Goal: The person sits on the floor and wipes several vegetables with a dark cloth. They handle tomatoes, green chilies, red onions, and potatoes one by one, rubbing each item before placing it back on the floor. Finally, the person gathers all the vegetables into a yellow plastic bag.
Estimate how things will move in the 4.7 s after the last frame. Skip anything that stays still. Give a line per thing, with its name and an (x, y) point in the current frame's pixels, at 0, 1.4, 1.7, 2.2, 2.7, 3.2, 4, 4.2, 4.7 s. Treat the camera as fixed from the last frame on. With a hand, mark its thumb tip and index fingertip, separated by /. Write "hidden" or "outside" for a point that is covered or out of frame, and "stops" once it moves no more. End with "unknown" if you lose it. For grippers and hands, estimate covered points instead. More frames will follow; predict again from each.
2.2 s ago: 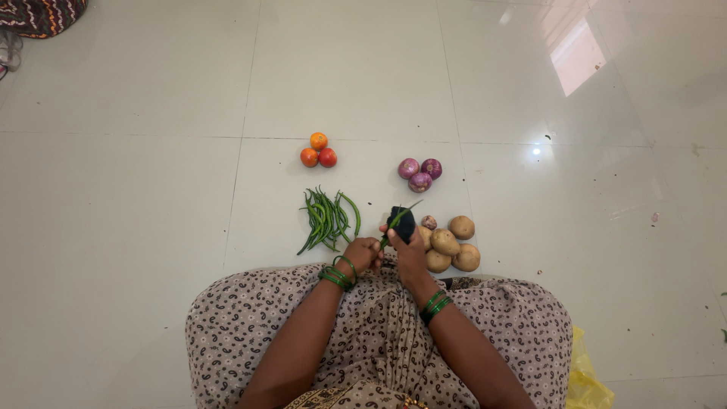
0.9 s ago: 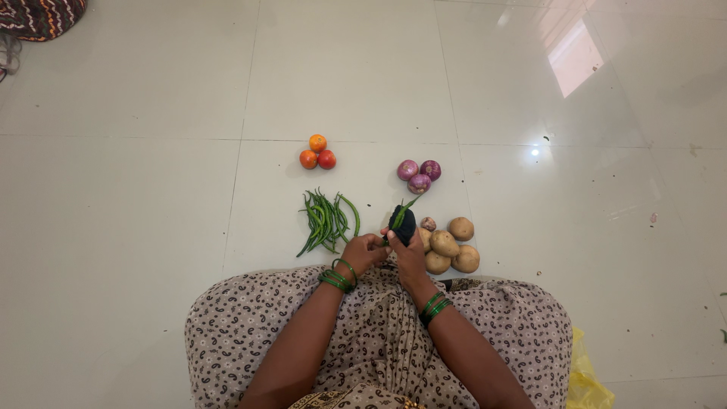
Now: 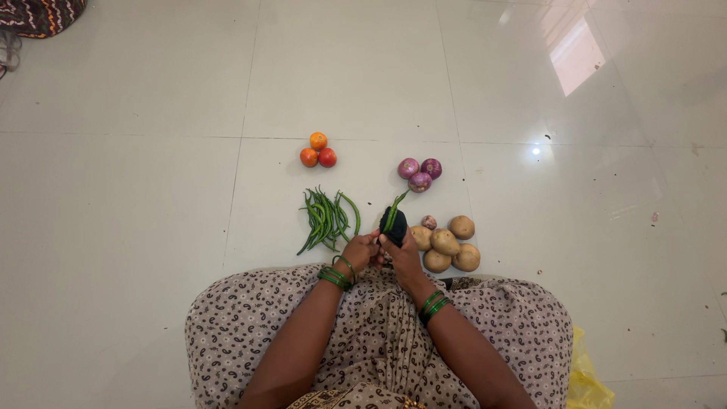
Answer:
green chili: (392, 214) (401, 218) (399, 219) (396, 218) (395, 217) (389, 217) (398, 220) (389, 219) (347, 201)
left hand: (378, 247)/(382, 232) (383, 243)/(387, 251) (380, 245)/(386, 247) (381, 244)/(386, 253) (380, 243)/(384, 255) (380, 241)/(382, 253) (381, 247)/(381, 258) (379, 244)/(382, 253) (353, 221)/(360, 230)
right hand: (382, 237)/(384, 232) (392, 231)/(393, 224) (389, 231)/(390, 226) (387, 234)/(387, 229) (388, 231)/(387, 228) (381, 235)/(379, 234) (391, 229)/(391, 223) (381, 235)/(377, 233) (397, 228)/(396, 220)

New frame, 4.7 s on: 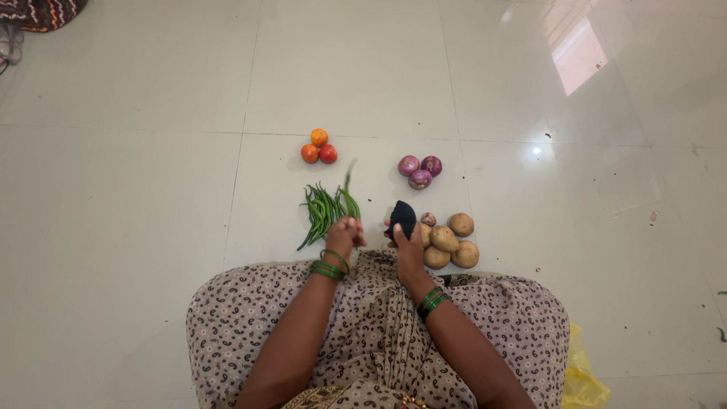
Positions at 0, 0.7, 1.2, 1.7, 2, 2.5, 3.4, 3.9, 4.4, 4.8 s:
dark cloth: (402, 219) (405, 222) (406, 234) (397, 244) (414, 244) (614, 369) (593, 307) (580, 267) (394, 216) (419, 187)
green chili: (348, 198) (324, 211) hidden hidden hidden hidden hidden hidden hidden hidden
yellow plastic bag: (580, 374) (580, 374) (580, 374) (580, 374) (580, 374) (580, 374) (493, 270) stops
left hand: (353, 218)/(360, 227) (326, 224)/(334, 233) (320, 225)/(296, 225) (289, 198)/(283, 206) (293, 203)/(285, 212) (297, 203)/(279, 220) (297, 195)/(294, 202) (291, 193)/(294, 198) (313, 198)/(310, 195) (317, 201)/(315, 197)
right hand: (397, 225)/(397, 218) (399, 225)/(400, 220) (403, 228)/(409, 226) (398, 228)/(405, 227) (418, 223)/(424, 213) (604, 352)/(615, 344) (552, 338)/(535, 339) (569, 248)/(586, 238) (383, 219)/(389, 204) (408, 195)/(421, 173)

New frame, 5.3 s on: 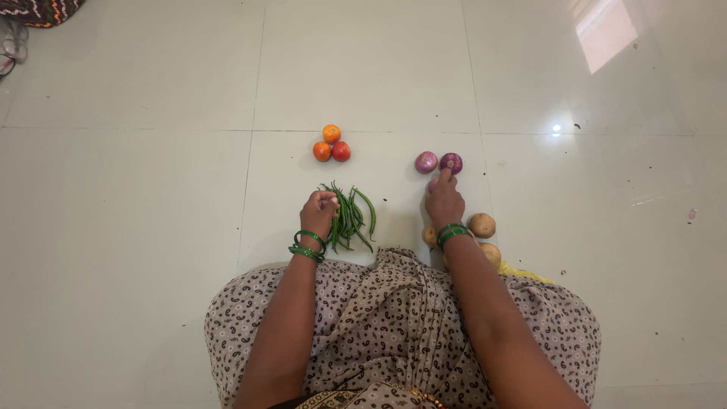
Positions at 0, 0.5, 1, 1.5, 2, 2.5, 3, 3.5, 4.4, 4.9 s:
dark cloth: (423, 195) (405, 208) (413, 209) (385, 213) (402, 230) (401, 217) (398, 218) (414, 211) (381, 210) (393, 223)
red onion: (435, 185) (390, 205) (375, 218) (369, 218) (372, 214) (380, 220) (372, 214) (371, 208) (371, 220) (379, 223)
left hand: (336, 199)/(334, 196) (383, 227)/(370, 191) (385, 230)/(377, 212) (379, 229)/(377, 212) (382, 217)/(370, 208) (391, 229)/(379, 215) (382, 219)/(369, 208) (381, 215)/(366, 202) (386, 235)/(376, 210) (387, 239)/(383, 212)
right hand: (428, 190)/(444, 175) (390, 210)/(401, 200) (411, 212)/(422, 193) (382, 218)/(384, 197) (403, 229)/(409, 211) (409, 216)/(409, 209) (416, 211)/(403, 205) (424, 208)/(421, 196) (383, 230)/(379, 209) (400, 217)/(388, 210)

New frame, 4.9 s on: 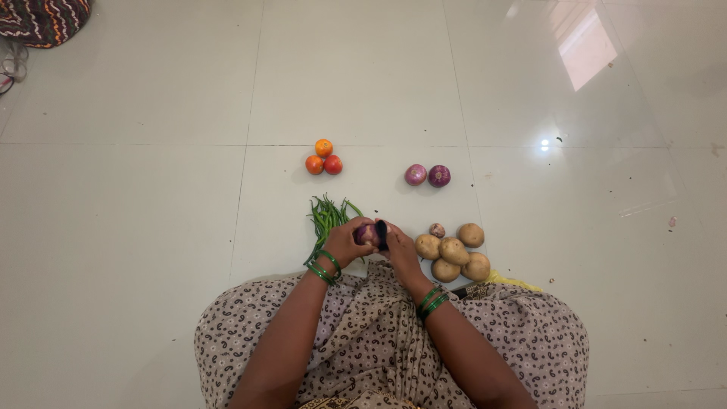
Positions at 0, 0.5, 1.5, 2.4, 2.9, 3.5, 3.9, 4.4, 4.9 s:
right hand: (388, 228)/(376, 221) (368, 241)/(372, 217) (378, 236)/(382, 218) (382, 232)/(382, 221) (375, 236)/(379, 221) (372, 239)/(380, 218) (376, 239)/(380, 218) (389, 228)/(375, 219) (373, 239)/(380, 217)

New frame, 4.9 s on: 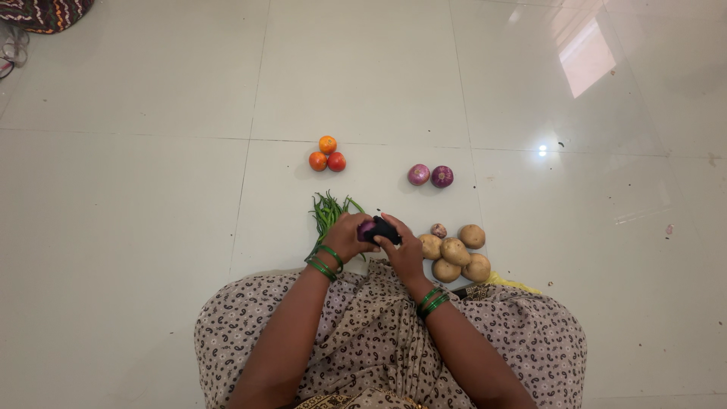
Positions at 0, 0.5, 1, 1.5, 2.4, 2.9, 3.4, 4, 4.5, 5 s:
right hand: (376, 238)/(383, 216) (383, 230)/(385, 222) (388, 229)/(382, 225) (379, 236)/(374, 224) (386, 232)/(387, 215) (381, 235)/(376, 227) (387, 233)/(388, 221) (379, 239)/(383, 224) (383, 238)/(386, 217) (391, 230)/(383, 224)

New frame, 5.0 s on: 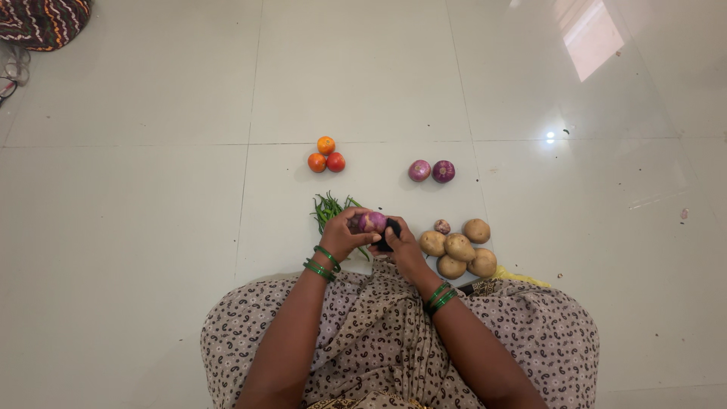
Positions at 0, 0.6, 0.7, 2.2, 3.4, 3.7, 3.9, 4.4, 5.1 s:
dark cloth: (390, 234) (385, 221) (381, 232) hidden (454, 230) (412, 264) (397, 278) (468, 224) hidden
red onion: (368, 224) (363, 219) (365, 221) (434, 196) (427, 189) stops
left hand: (378, 238)/(370, 214) (377, 231)/(358, 216) (379, 235)/(361, 220) (371, 232)/(364, 220) (344, 263)/(351, 260) (367, 270)/(374, 265) (374, 278)/(380, 271) (373, 259)/(380, 254) (371, 249)/(375, 244)
right hand: (389, 227)/(381, 222) (380, 237)/(385, 204) (370, 243)/(379, 210) (435, 221)/(425, 211) (462, 242)/(452, 220) (415, 270)/(403, 259) (396, 291)/(388, 287) (464, 229)/(471, 218) (572, 308)/(569, 307)

